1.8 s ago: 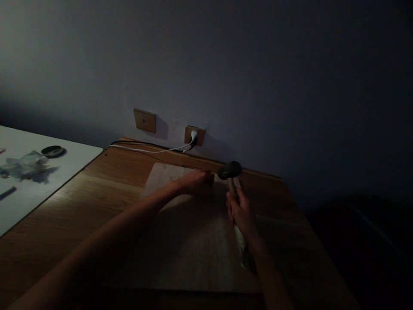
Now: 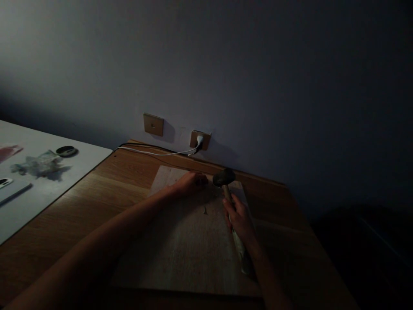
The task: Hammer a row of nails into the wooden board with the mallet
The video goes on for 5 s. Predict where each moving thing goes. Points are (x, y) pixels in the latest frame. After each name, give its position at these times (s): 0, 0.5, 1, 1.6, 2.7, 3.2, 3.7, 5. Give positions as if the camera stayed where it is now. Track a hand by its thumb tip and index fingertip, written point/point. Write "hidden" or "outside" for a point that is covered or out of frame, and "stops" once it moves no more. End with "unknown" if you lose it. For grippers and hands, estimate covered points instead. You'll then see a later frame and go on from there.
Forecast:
rubber mallet with pale handle: (232, 215) (227, 212) (231, 213) (236, 214) (228, 214) (222, 211) (219, 210) (229, 217)
left hand: (202, 186)/(207, 184) (200, 186)/(208, 175) (205, 189)/(207, 180) (213, 196)/(212, 199) (193, 185)/(198, 181) (194, 186)/(199, 175) (195, 186)/(199, 175) (185, 181)/(191, 181)
right hand: (223, 198)/(222, 199) (214, 197)/(213, 198) (221, 197)/(221, 200) (227, 195)/(226, 198) (216, 197)/(218, 202) (207, 194)/(208, 195) (205, 197)/(205, 196) (218, 198)/(219, 203)

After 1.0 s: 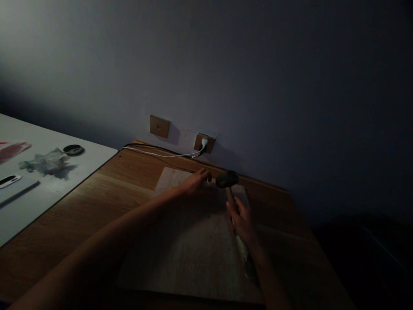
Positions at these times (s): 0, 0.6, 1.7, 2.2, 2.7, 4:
rubber mallet with pale handle: (235, 217) (240, 218) (232, 218) (226, 215) (223, 214) (234, 221)
left hand: (209, 192)/(211, 183) (217, 200)/(215, 202) (197, 188)/(202, 183) (198, 188)/(203, 178) (199, 188)/(203, 178) (189, 183)/(195, 183)
right hand: (225, 201)/(225, 204) (231, 199)/(230, 202) (221, 200)/(222, 206) (212, 198)/(212, 198) (210, 200)/(209, 199) (222, 202)/(223, 207)

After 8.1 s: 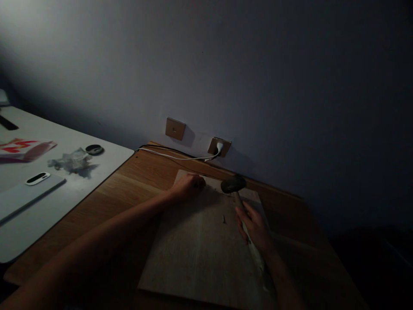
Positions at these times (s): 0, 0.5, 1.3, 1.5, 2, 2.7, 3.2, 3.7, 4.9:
rubber mallet with pale handle: (247, 226) (226, 214) (256, 223) (255, 230) (250, 230) (245, 230) (219, 215) (217, 213) (256, 264)
small metal nail: (224, 220) hidden hidden hidden (195, 181) (196, 184) (195, 182) hidden hidden
left hand: (198, 187)/(204, 186) (198, 188)/(206, 176) (213, 205)/(220, 203) (225, 229)/(222, 231) (192, 182)/(197, 182) (193, 185)/(195, 185) (192, 186)/(198, 176) stops
right hand: (234, 205)/(235, 211) (215, 198)/(215, 200) (246, 202)/(245, 209) (245, 207)/(245, 214) (241, 209)/(237, 209) (233, 209)/(232, 212) (207, 196)/(210, 201) (204, 197)/(205, 200) (254, 239)/(248, 230)

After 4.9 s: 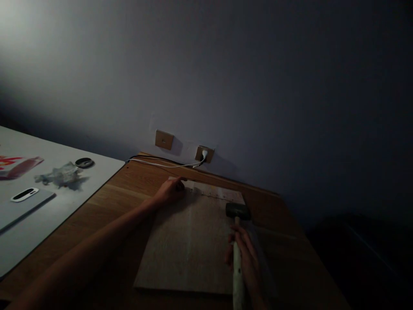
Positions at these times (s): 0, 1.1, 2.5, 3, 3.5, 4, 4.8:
rubber mallet with pale handle: (237, 251) (206, 240) stops
square wooden board: (203, 236) (214, 234) (273, 239) (214, 234) (196, 237) stops
left hand: (183, 191)/(186, 182) (183, 223)/(187, 209) (241, 260)/(245, 239) (180, 228)/(187, 221) (176, 195)/(180, 187) (177, 188)/(179, 193) (185, 191)/(189, 195)
right hand: (235, 230)/(232, 225) (251, 259)/(246, 246) unknown

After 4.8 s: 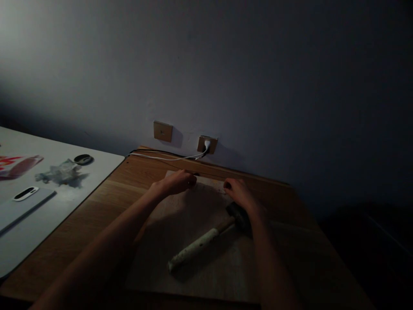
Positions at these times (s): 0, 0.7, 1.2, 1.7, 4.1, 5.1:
bunch of small nails: hidden hidden hidden hidden (201, 178) (213, 202)
right hand: (226, 189)/(222, 190) (220, 189)/(214, 189) (213, 191)/(206, 189) (211, 187)/(204, 185) (204, 175)/(197, 174) (221, 166)/(214, 165)

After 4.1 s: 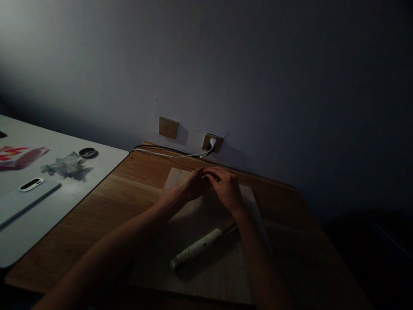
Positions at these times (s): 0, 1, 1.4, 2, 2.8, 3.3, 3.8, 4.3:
square wooden board: (203, 231) (203, 231) (203, 231) (207, 229) (209, 229) (167, 218) (148, 215) (157, 217)
bunch of small nails: (206, 177) (217, 202) (211, 209) stops
right hand: (209, 174)/(203, 172) (229, 165)/(221, 164) (258, 178)/(249, 175) (269, 274)/(268, 256) (272, 275)/(269, 259) (225, 269)/(223, 246) (199, 267)/(194, 248) (212, 259)/(208, 247)

